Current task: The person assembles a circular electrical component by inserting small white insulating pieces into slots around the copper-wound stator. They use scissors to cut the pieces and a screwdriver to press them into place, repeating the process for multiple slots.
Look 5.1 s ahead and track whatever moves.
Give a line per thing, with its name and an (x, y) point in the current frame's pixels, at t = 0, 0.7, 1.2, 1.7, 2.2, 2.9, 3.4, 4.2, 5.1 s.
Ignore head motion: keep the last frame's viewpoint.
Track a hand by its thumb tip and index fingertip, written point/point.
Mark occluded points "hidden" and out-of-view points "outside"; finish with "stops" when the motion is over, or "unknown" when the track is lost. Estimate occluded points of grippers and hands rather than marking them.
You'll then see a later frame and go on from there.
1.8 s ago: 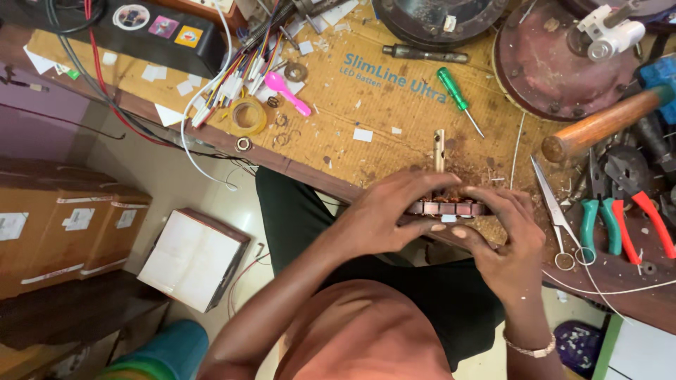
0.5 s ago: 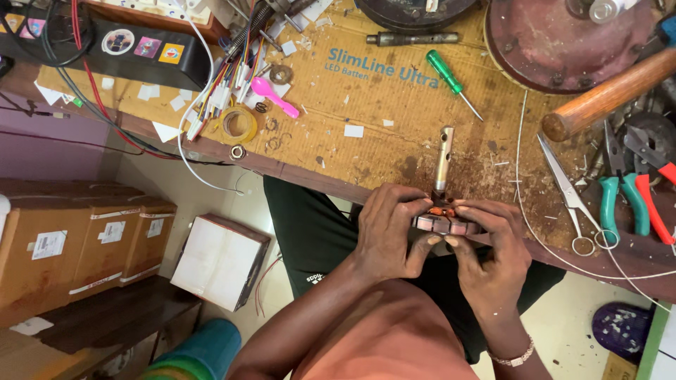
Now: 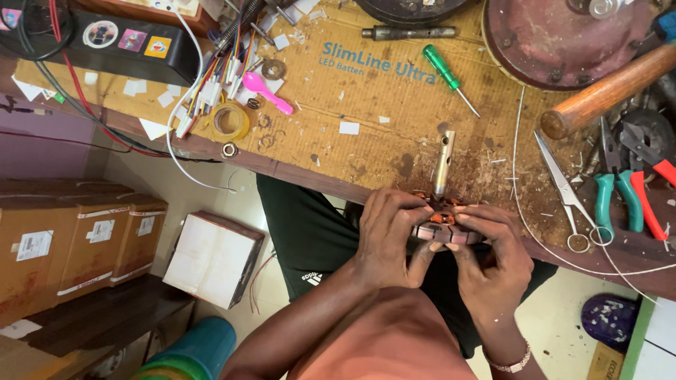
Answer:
copper-wound stator with metal shaft: (441, 224) (446, 226) (447, 226) (451, 223) (454, 193) (458, 189) (451, 172) (437, 180) (433, 140)
green-handled screwdriver: (450, 79) (450, 79) (450, 79) (450, 79) (450, 79) (450, 79) (450, 79) (450, 79) (466, 74)
left hand: (440, 239)/(426, 211) (446, 251)/(436, 221) (441, 244)/(437, 224) (448, 247)/(439, 219) (446, 210)/(443, 177) (446, 209)/(448, 157) (448, 165)/(470, 121) (423, 185)/(440, 148) (423, 169)/(411, 88)
right hand: (447, 235)/(464, 218) (461, 241)/(466, 223) (458, 243)/(469, 227) (465, 239)/(473, 225) (480, 222)/(481, 206) (487, 223)/(496, 203) (463, 260)/(521, 201) (462, 196)/(484, 171) (464, 94)/(478, 48)

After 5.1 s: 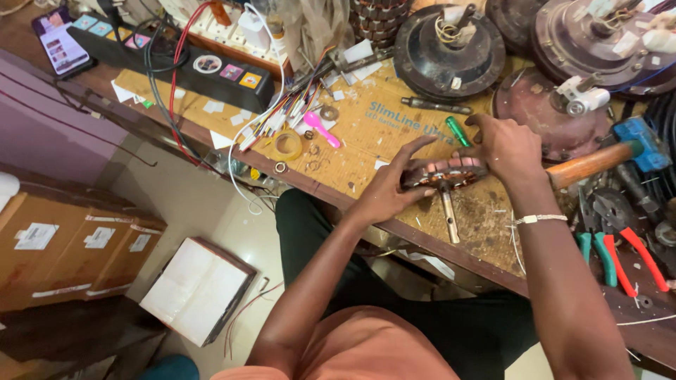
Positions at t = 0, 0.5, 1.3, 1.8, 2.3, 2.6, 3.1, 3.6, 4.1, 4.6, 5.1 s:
copper-wound stator with metal shaft: (444, 172) (450, 188) (450, 184) (463, 181) (460, 180) (458, 177) (457, 176) (458, 178) (458, 175) (458, 180) (459, 185)
green-handled screwdriver: (464, 140) (449, 144) (594, 188) (519, 187) (509, 184) (507, 188) (499, 189) (511, 193) (517, 178) (489, 190) (530, 199)
left hand: (433, 194)/(433, 133) (448, 202)/(435, 177) (459, 199)/(452, 168) (461, 192)/(454, 170) (462, 195)/(455, 171) (459, 189)/(467, 163) (457, 192)/(469, 163) (462, 192)/(475, 163) (468, 191)/(480, 163) (463, 188)/(485, 164) (453, 197)/(478, 170)
right hand: (461, 154)/(473, 124) (469, 137)/(469, 113) (578, 186)/(632, 162) (508, 181)/(577, 183) (496, 184)/(559, 179) (496, 185)/(549, 177) (488, 188)/(531, 176) (508, 191)/(553, 188) (509, 169)/(552, 159) (482, 186)/(516, 175) (521, 200)/(576, 191)

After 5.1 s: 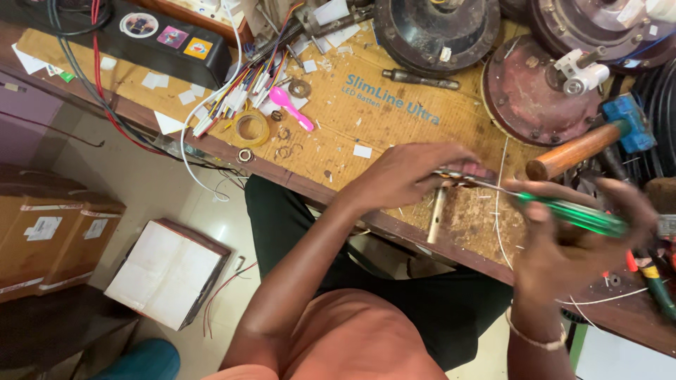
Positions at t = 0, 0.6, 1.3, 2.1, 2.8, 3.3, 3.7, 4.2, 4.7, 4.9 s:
green-handled screwdriver: (541, 203) (540, 214) (522, 209) (510, 202) (511, 212) (556, 207) (512, 191) (504, 184) (547, 202) (539, 203)
left hand: (444, 187)/(474, 159) (448, 203)/(478, 163) (453, 196)/(478, 157) (459, 192)/(471, 163) (462, 189)/(476, 159) (447, 186)/(464, 162) (438, 184)/(457, 157) (442, 179)/(451, 148) (449, 197)/(470, 166) (453, 201)/(473, 166)
right hand: (528, 201)/(594, 194) (549, 213)/(575, 203) (519, 202)/(554, 197) (505, 198)/(535, 199) (506, 207)/(525, 203) (556, 202)/(575, 192) (503, 189)/(524, 174) (497, 180)/(515, 174) (549, 196)/(566, 188) (537, 200)/(553, 191)

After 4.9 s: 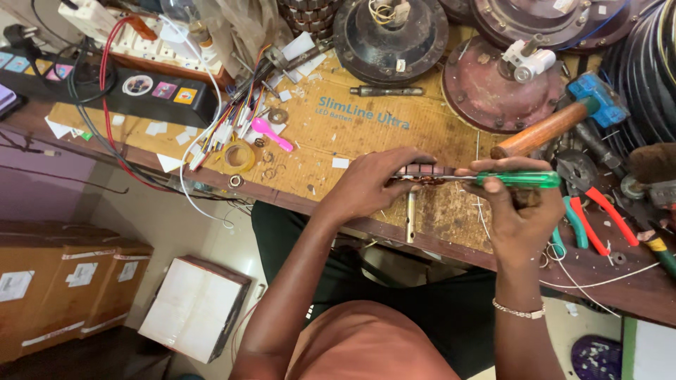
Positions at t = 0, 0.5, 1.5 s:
green-handled screwdriver: (490, 178) (468, 186) (459, 176)
left hand: (420, 191)/(430, 157) (417, 187)/(431, 154) (402, 192)/(418, 167)
right hand: (487, 175)/(501, 165) (458, 184)/(474, 172) (471, 162)/(479, 149)

